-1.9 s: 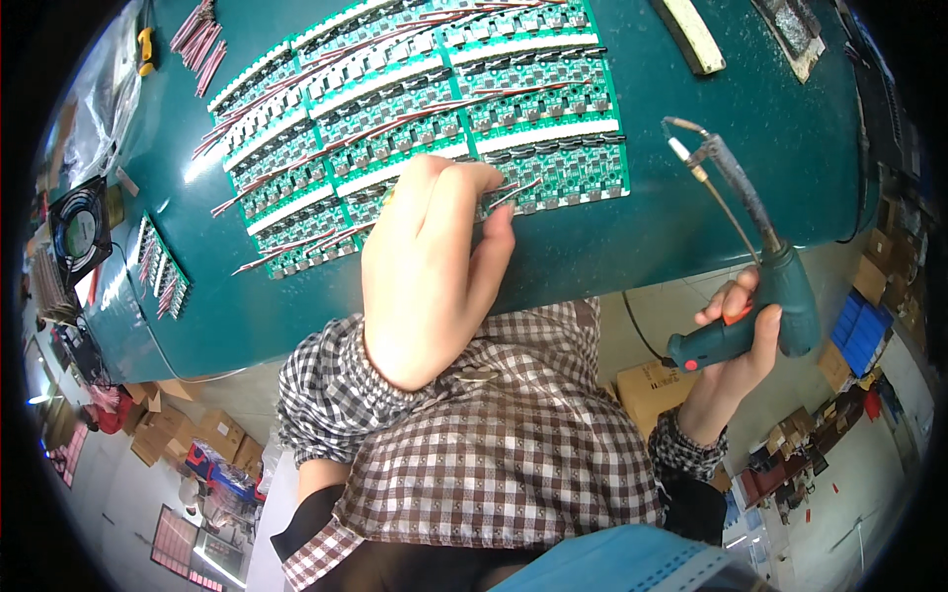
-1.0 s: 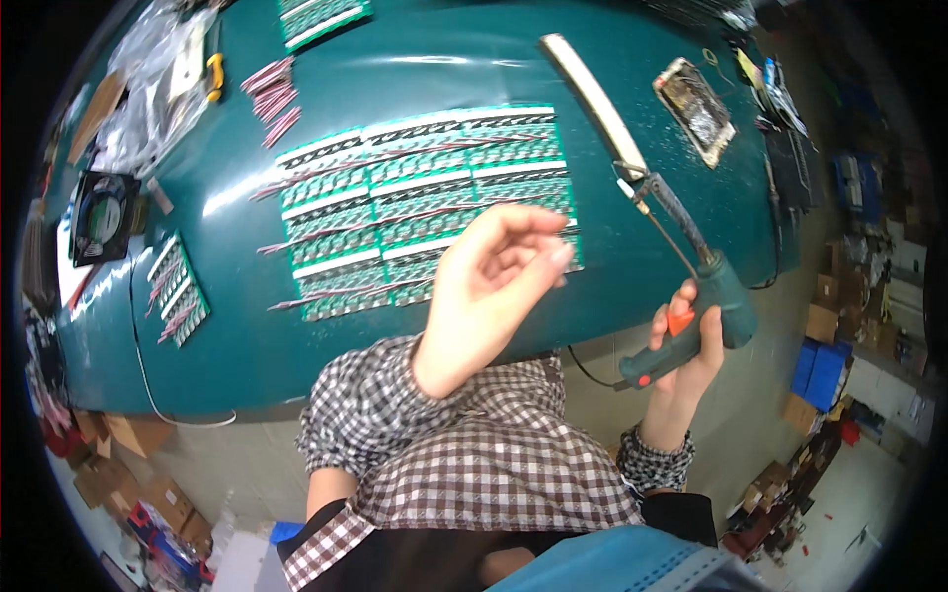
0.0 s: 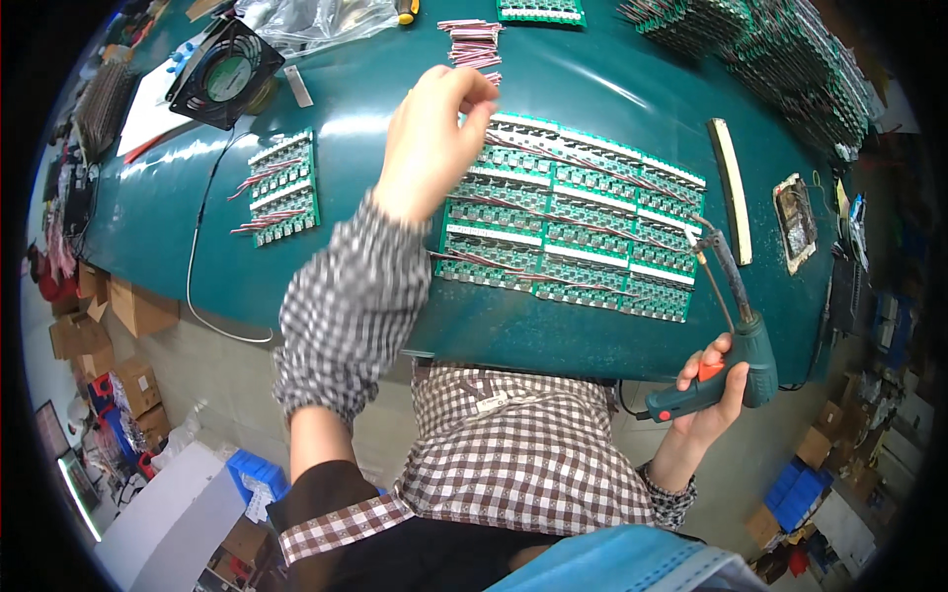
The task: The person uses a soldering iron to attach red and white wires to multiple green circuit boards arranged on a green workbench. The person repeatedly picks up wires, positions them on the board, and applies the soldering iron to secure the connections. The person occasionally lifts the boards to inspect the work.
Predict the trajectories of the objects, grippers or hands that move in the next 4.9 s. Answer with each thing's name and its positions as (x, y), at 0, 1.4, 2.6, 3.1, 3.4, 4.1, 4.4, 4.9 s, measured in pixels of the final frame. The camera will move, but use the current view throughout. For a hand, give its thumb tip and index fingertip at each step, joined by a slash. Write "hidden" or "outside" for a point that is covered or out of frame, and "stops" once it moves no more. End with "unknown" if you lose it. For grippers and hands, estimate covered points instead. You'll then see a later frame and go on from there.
green soldering gun: (749, 336) (751, 355) (746, 389) (729, 391) (721, 391) (710, 387) (707, 385) (704, 382)
short red and white wire: hidden (474, 85) hidden (620, 291) (623, 293) stops
left hand: (486, 105)/(483, 95) (471, 87)/(463, 82) (622, 283)/(624, 278) (627, 291)/(627, 287) stops
right hand: (747, 367)/(720, 341) (745, 379)/(726, 356) (738, 417)/(722, 389) (719, 419)/(710, 392) (711, 417)/(702, 394) (697, 414)/(693, 393) (684, 416)/(693, 392) (684, 410)/(688, 388)

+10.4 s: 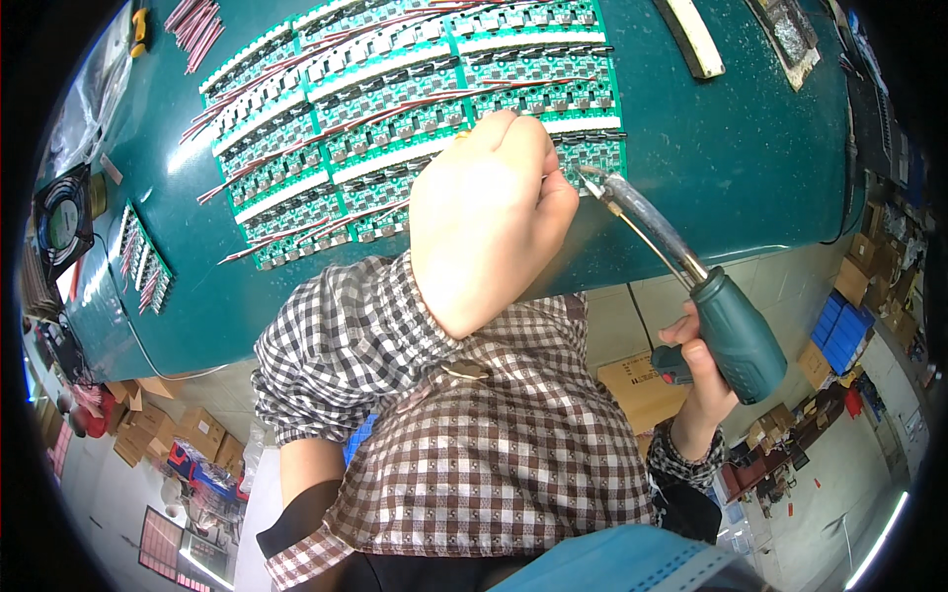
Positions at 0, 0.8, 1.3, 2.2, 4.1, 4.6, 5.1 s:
right hand: (685, 348)/(690, 301) (679, 344)/(689, 297) (682, 344)/(691, 301) (681, 347)/(688, 300) (674, 346)/(685, 301) (676, 348)/(689, 301) (657, 355)/(694, 303)

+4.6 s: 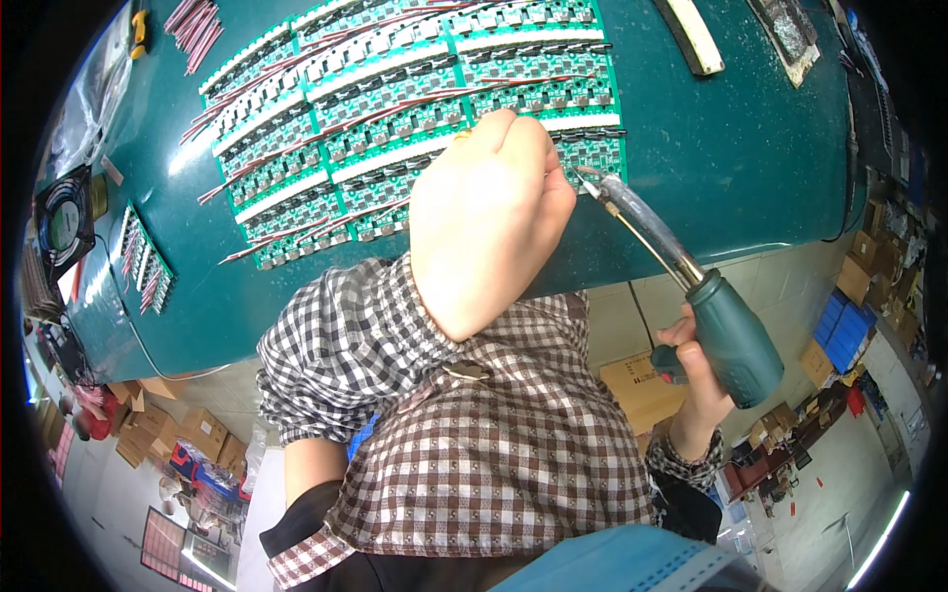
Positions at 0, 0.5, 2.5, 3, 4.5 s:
green soldering gun: (711, 293) (706, 296) (701, 299) (748, 291) (764, 293)
left hand: (547, 170)/(537, 165) (542, 172)/(535, 167) (545, 172)/(539, 167) (542, 180)/(538, 165) (688, 151)/(693, 160)
right hand: (678, 346)/(691, 298) (659, 353)/(695, 300) (652, 353)/(684, 315) (728, 345)/(715, 298) (760, 344)/(719, 291)

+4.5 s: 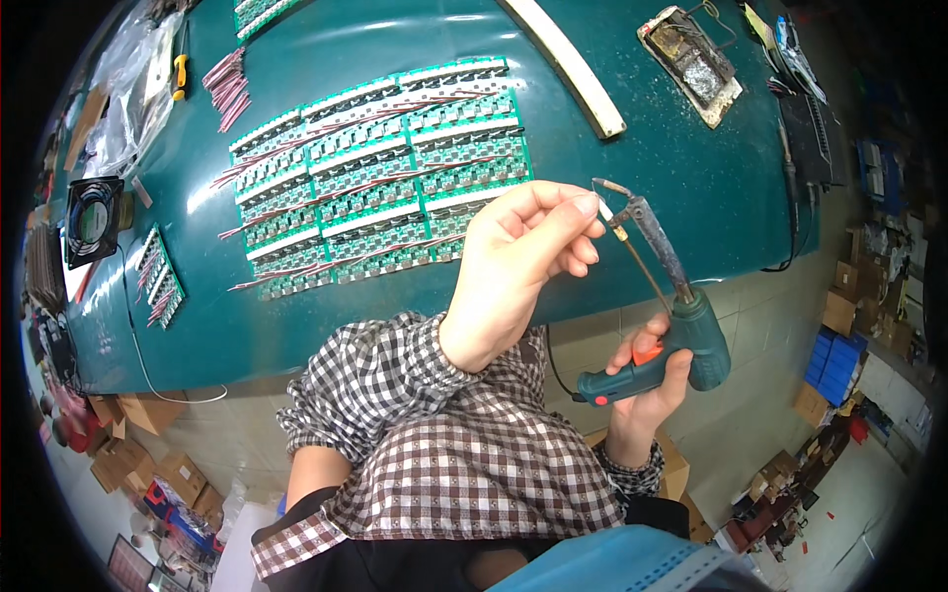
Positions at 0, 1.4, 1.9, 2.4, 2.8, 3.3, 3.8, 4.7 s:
green soldering gun: (692, 314) (684, 316) (659, 321) (650, 322) (649, 321) (653, 323) (671, 318) (691, 295)
left hand: (581, 200)/(592, 207) (483, 238)/(477, 234) (494, 240)/(490, 235) (496, 240)/(492, 236) (496, 238)/(492, 235) (496, 239)/(492, 235) (495, 240)/(491, 235) (460, 242)/(457, 239)
right hand: (692, 358)/(651, 321) (683, 364)/(658, 326) (643, 372)/(639, 333) (628, 373)/(634, 331) (625, 374)/(632, 331) (626, 375)/(635, 334) (650, 372)/(648, 333) (700, 332)/(663, 301)

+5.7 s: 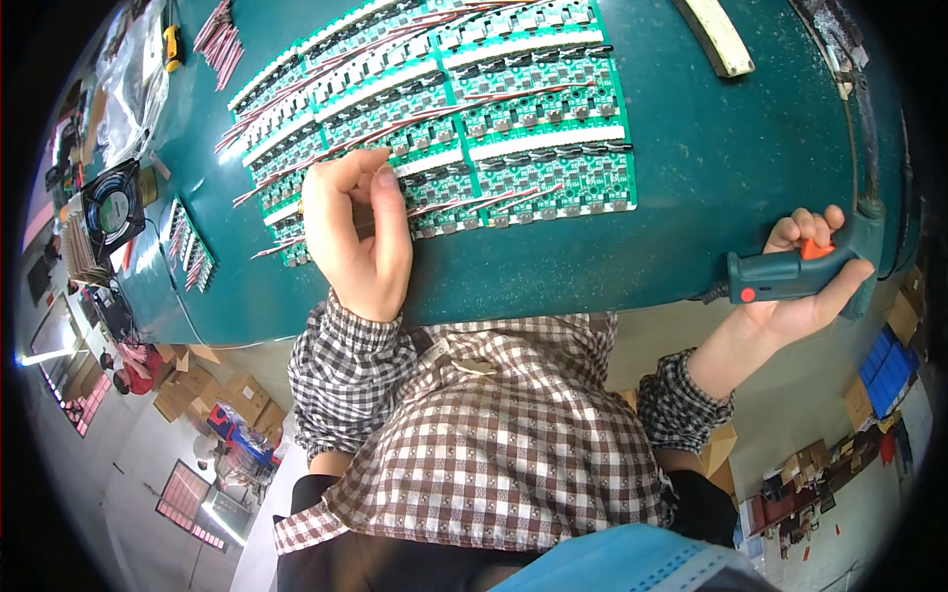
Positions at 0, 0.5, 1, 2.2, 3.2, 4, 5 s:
left hand: (387, 174)/(384, 163) (503, 245)/(531, 203) (541, 243)/(567, 197) (539, 244)/(572, 197) (537, 237)/(569, 196) (537, 234)/(567, 196) (545, 232)/(576, 194)

